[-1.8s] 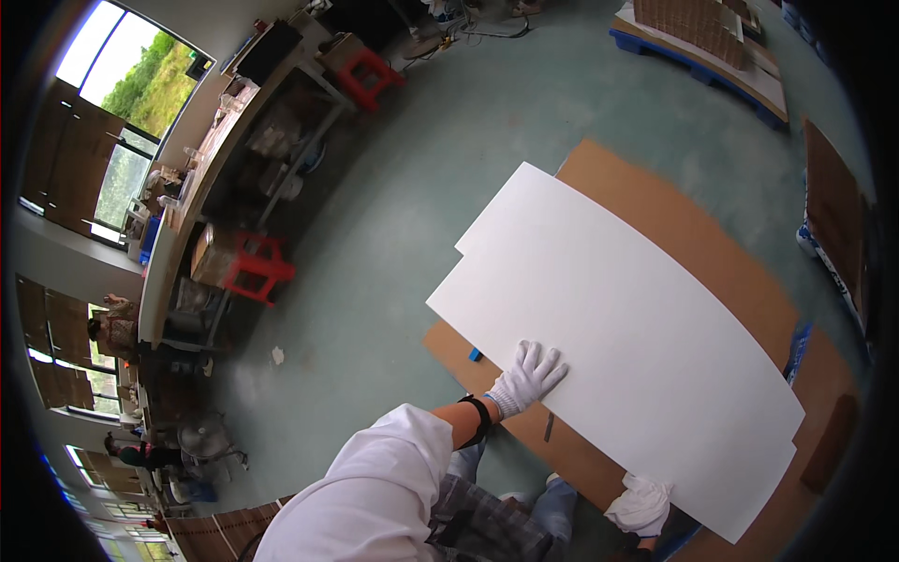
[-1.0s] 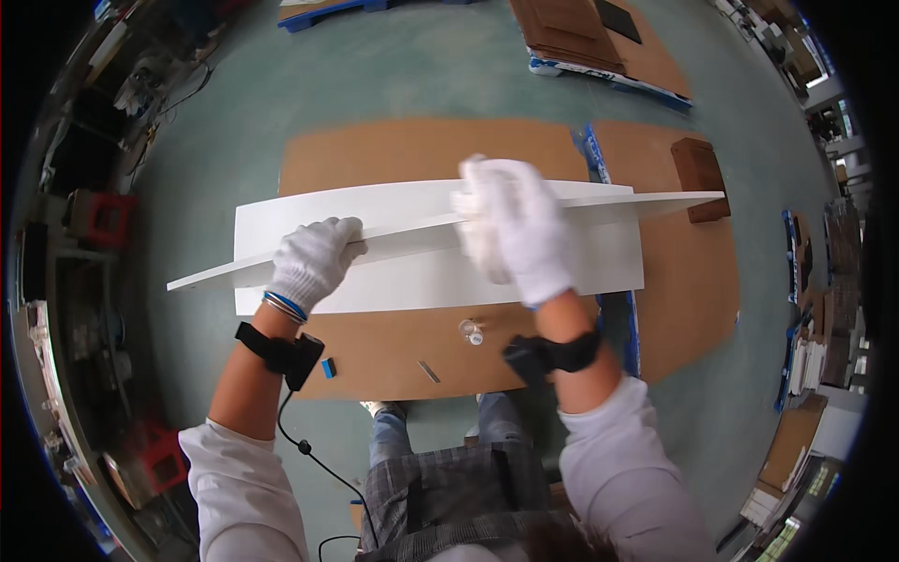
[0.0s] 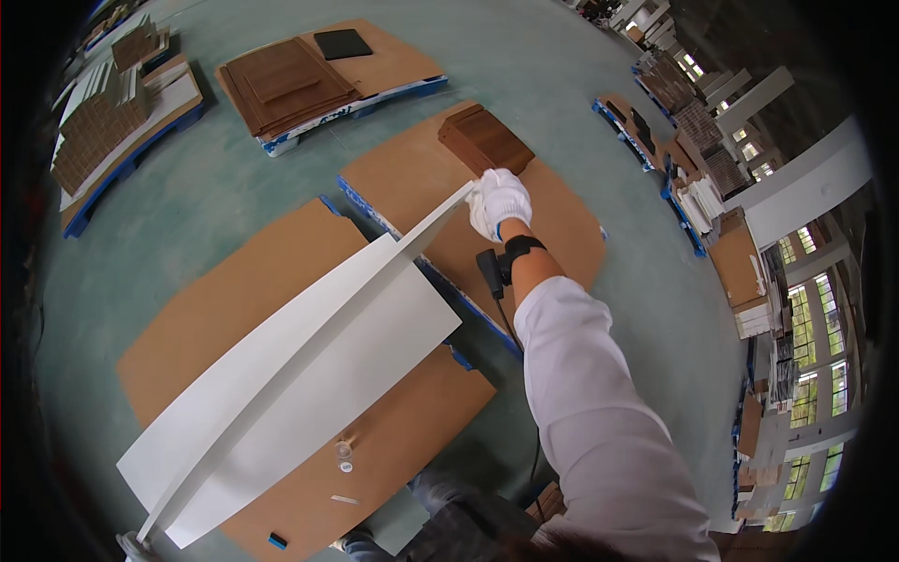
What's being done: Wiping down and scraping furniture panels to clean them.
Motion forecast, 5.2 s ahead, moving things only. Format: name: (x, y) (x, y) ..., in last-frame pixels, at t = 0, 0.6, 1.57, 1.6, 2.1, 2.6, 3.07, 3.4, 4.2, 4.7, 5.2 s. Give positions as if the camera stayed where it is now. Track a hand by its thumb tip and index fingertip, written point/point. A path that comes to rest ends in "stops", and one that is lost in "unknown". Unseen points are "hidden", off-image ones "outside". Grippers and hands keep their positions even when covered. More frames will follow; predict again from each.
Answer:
white drilled furniture panel: (302, 358) (274, 383) (280, 378) (282, 378) (280, 387) (280, 403) (311, 410) (321, 405) (311, 393) (302, 394) (311, 401)
white wiping cloth: (480, 208) (322, 379) (324, 370) (324, 371) (351, 358) (339, 434) (395, 479) (400, 473) (407, 451) (433, 367) (397, 348)
left hand: (141, 543)/(138, 542) (148, 545)/(140, 545) (177, 497)/(163, 500) (177, 496)/(164, 502) (172, 518)/(158, 527) (182, 531)/(172, 544) (181, 474)/(181, 482) (201, 446)/(201, 454) (262, 400)/(238, 381) (277, 398)/(254, 380) (279, 401)/(257, 384)
right hand: (482, 181)/(483, 194) (308, 380)/(307, 358) (302, 364)/(309, 342) (302, 363)/(309, 341) (360, 327)/(374, 299) (325, 411)/(321, 422) (386, 443)/(383, 456) (397, 440)/(387, 447) (401, 416)/(394, 426) (449, 334)/(451, 345) (376, 382)/(372, 350)

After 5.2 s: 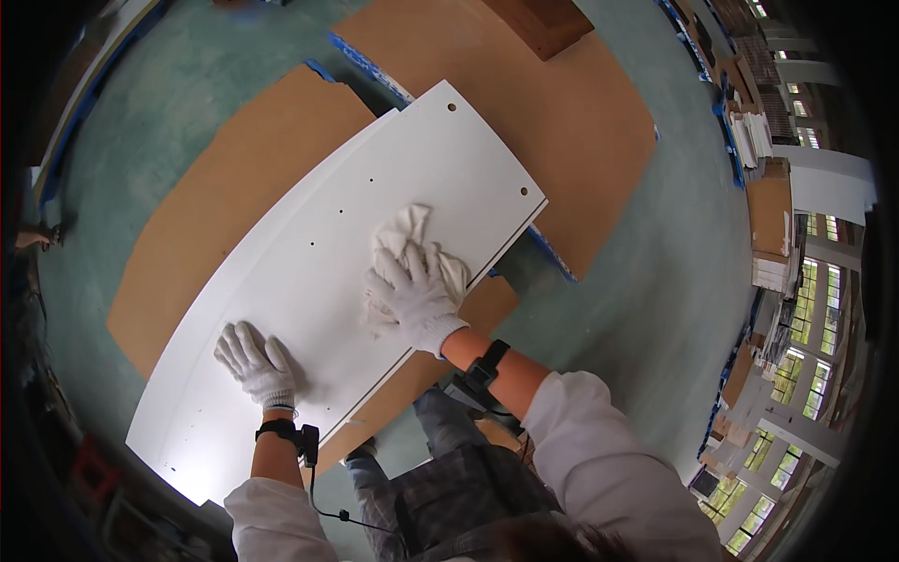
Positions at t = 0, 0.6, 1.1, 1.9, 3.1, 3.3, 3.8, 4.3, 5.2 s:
white drilled furniture panel: (309, 306) (309, 306) (309, 306) (309, 306) (309, 306) (309, 306) (284, 313) (266, 327) (274, 375)
white wiping cloth: (410, 267) (378, 251) (488, 112) (477, 235) (248, 475) (214, 496) (178, 435) (176, 438) (192, 431)
small blue scraper: (286, 456) (286, 456) (286, 456) (286, 456) (286, 456) (286, 456) hidden hidden (277, 473)
left hand: (266, 339)/(238, 323) (263, 347)/(235, 331) (267, 349)/(237, 332) (270, 328)/(245, 312) (239, 504)/(255, 488) (241, 508)/(247, 490) (242, 491)/(246, 483) (244, 490)/(249, 481) (281, 469)/(281, 472)
right hand: (381, 312)/(376, 271) (384, 301)/(366, 267) (483, 89)/(495, 85) (445, 221)/(461, 201) (249, 498)/(237, 493) (223, 501)/(199, 492) (187, 445)/(163, 432) (181, 445)/(161, 439) (201, 428)/(173, 427)

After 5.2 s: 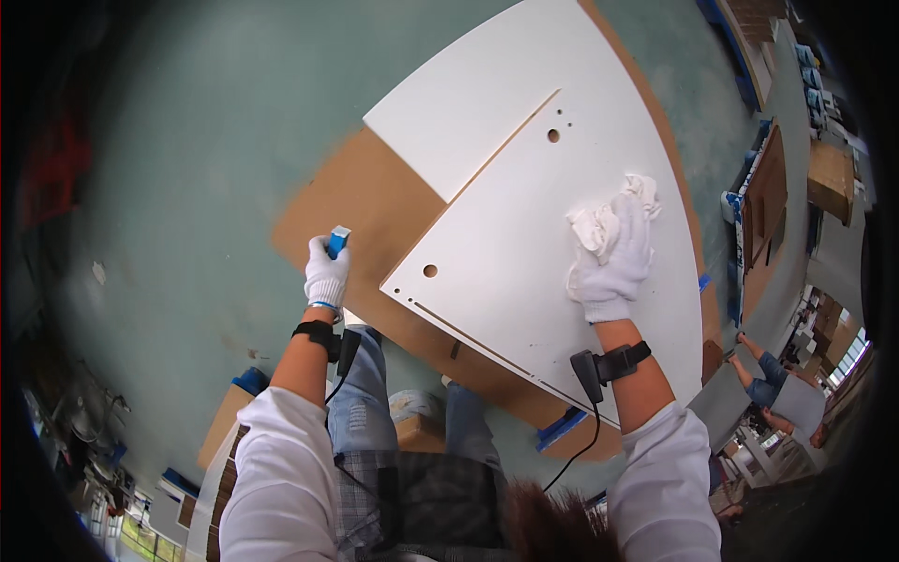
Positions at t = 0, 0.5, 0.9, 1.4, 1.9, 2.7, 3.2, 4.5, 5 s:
white wiping cloth: (604, 229) (583, 212) (576, 210) (581, 215) (588, 216) (588, 219) stops
small blue scraper: (337, 242) (489, 115) (505, 50) (511, 49) (527, 48) (542, 65) (566, 69) (566, 60) (538, 81)
left hand: (342, 246)/(327, 240) (469, 109)/(474, 84) (490, 44)/(487, 37) (493, 20)/(494, 19) (522, 32)/(501, 6) (535, 81)/(548, 41) (555, 84)/(573, 49) (569, 78)/(556, 39) (519, 48)/(509, 66)
right hand: (587, 231)/(625, 198) (567, 236)/(597, 192) (549, 217)/(578, 184) (549, 215)/(583, 184) (567, 229)/(586, 197) (565, 240)/(595, 199) (571, 239)/(594, 199) stops

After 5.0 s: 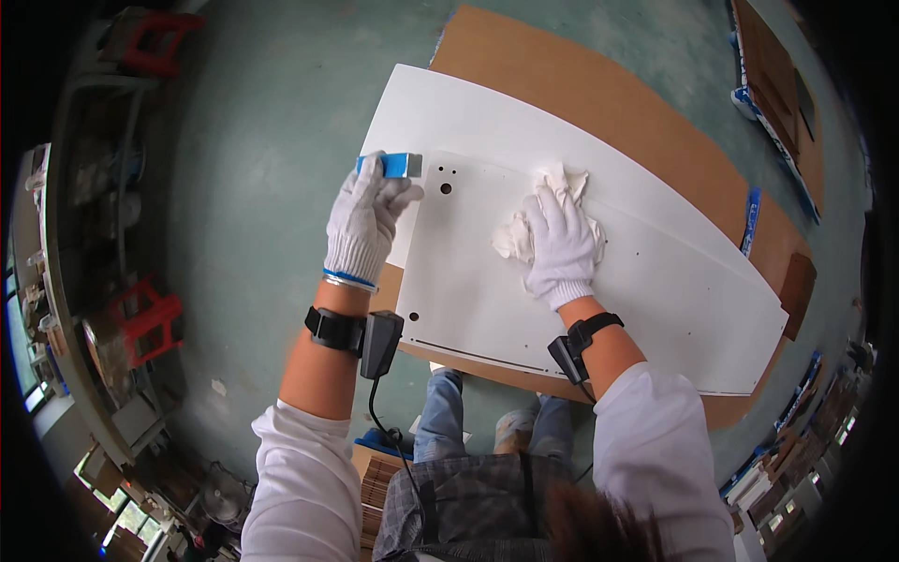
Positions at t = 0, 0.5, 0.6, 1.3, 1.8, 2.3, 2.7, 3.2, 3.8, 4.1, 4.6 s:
white wiping cloth: (548, 218) (539, 209) (534, 205) (550, 184) (632, 285) stops
small blue scraper: (398, 166) (416, 238) (416, 249) (429, 249) (648, 314) (763, 382) (769, 380) (777, 356) (780, 346) (783, 342) (781, 317)
left hand: (372, 156)/(386, 161) (391, 236)/(423, 238) (391, 244)/(422, 238) (402, 249)/(437, 241) (634, 291)/(661, 316) (724, 296)/(719, 264) (707, 280)/(704, 251) (703, 281)/(699, 253) unknown
right hand: (535, 245)/(534, 202) (519, 238)/(522, 197) (503, 229)/(505, 183) (547, 172)/(568, 132) (667, 346)/(673, 312) (762, 391)/(763, 377) (774, 385)/(768, 380) (779, 358)/(775, 354) (787, 349)/(782, 344) (787, 341)/(784, 339) (784, 319)/(786, 315)

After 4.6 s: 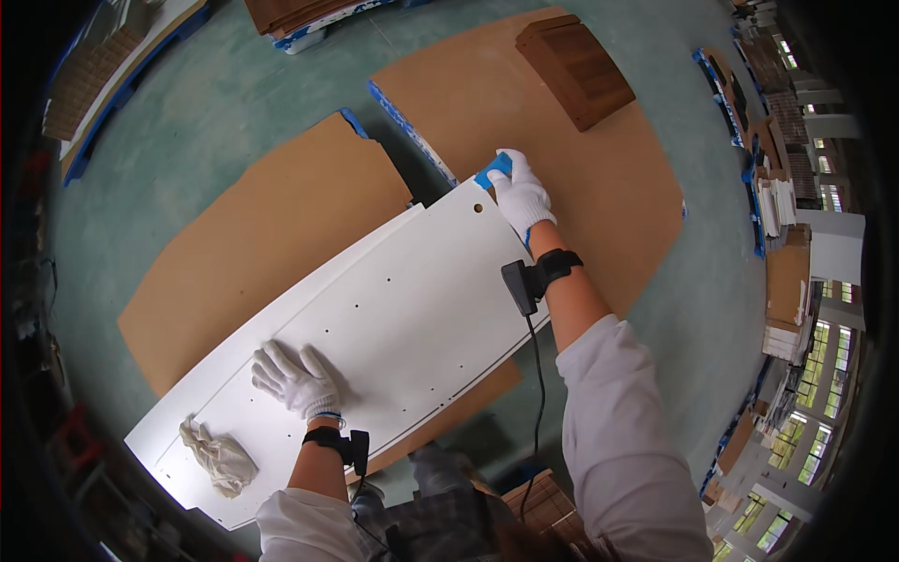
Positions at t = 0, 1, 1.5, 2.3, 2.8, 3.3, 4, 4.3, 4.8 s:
small blue scraper: (493, 171) (493, 164) (497, 158) (493, 166) (489, 165) (596, 286) (595, 301) (537, 345) (304, 498)
left hand: (302, 351)/(265, 344) (307, 352)/(268, 343) (306, 351)/(266, 343) (304, 350)/(265, 343) (302, 349)/(264, 341) (296, 344)/(258, 338) (303, 339)/(263, 333) (313, 352)/(288, 338) (309, 516)/(288, 496)
right hand: (494, 172)/(504, 155) (492, 163)/(506, 149) (492, 160)/(506, 142) (495, 168)/(506, 150) (492, 167)/(503, 150) (597, 285)/(604, 272) (595, 301)/(599, 291) (547, 347)/(519, 350) (312, 512)/(307, 499)

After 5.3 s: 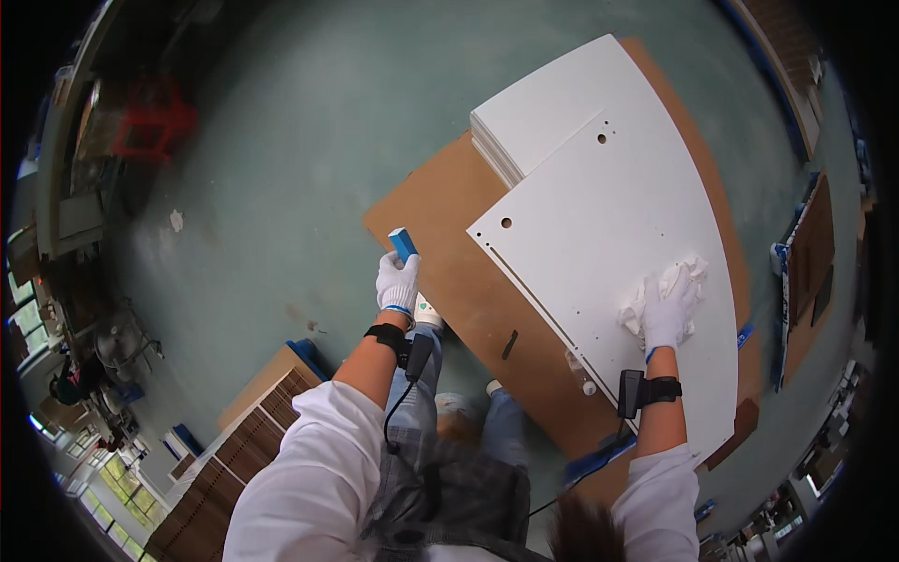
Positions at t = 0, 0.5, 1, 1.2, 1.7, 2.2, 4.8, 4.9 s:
white drilled furniture panel: (632, 288) (632, 288) (632, 288) (648, 288) (642, 298) (611, 336) (583, 300) (579, 291)
white wiping cloth: (663, 298) (668, 299) (666, 293) (664, 292) (659, 297) (655, 293) (719, 444) (716, 448)
left hand: (416, 255)/(401, 256) (423, 260)/(411, 263) (447, 209)/(447, 207) (496, 214)/(492, 202) (481, 210)/(475, 186) (449, 227)/(426, 211) (485, 365)/(508, 350) (486, 392)/(507, 373)
right hand: (659, 283)/(689, 269) (666, 287)/(689, 274) (660, 285)/(682, 272) (655, 281)/(678, 269) (646, 283)/(670, 271) (647, 264)/(647, 262) (743, 409)/(740, 403) (744, 410)/(741, 405)

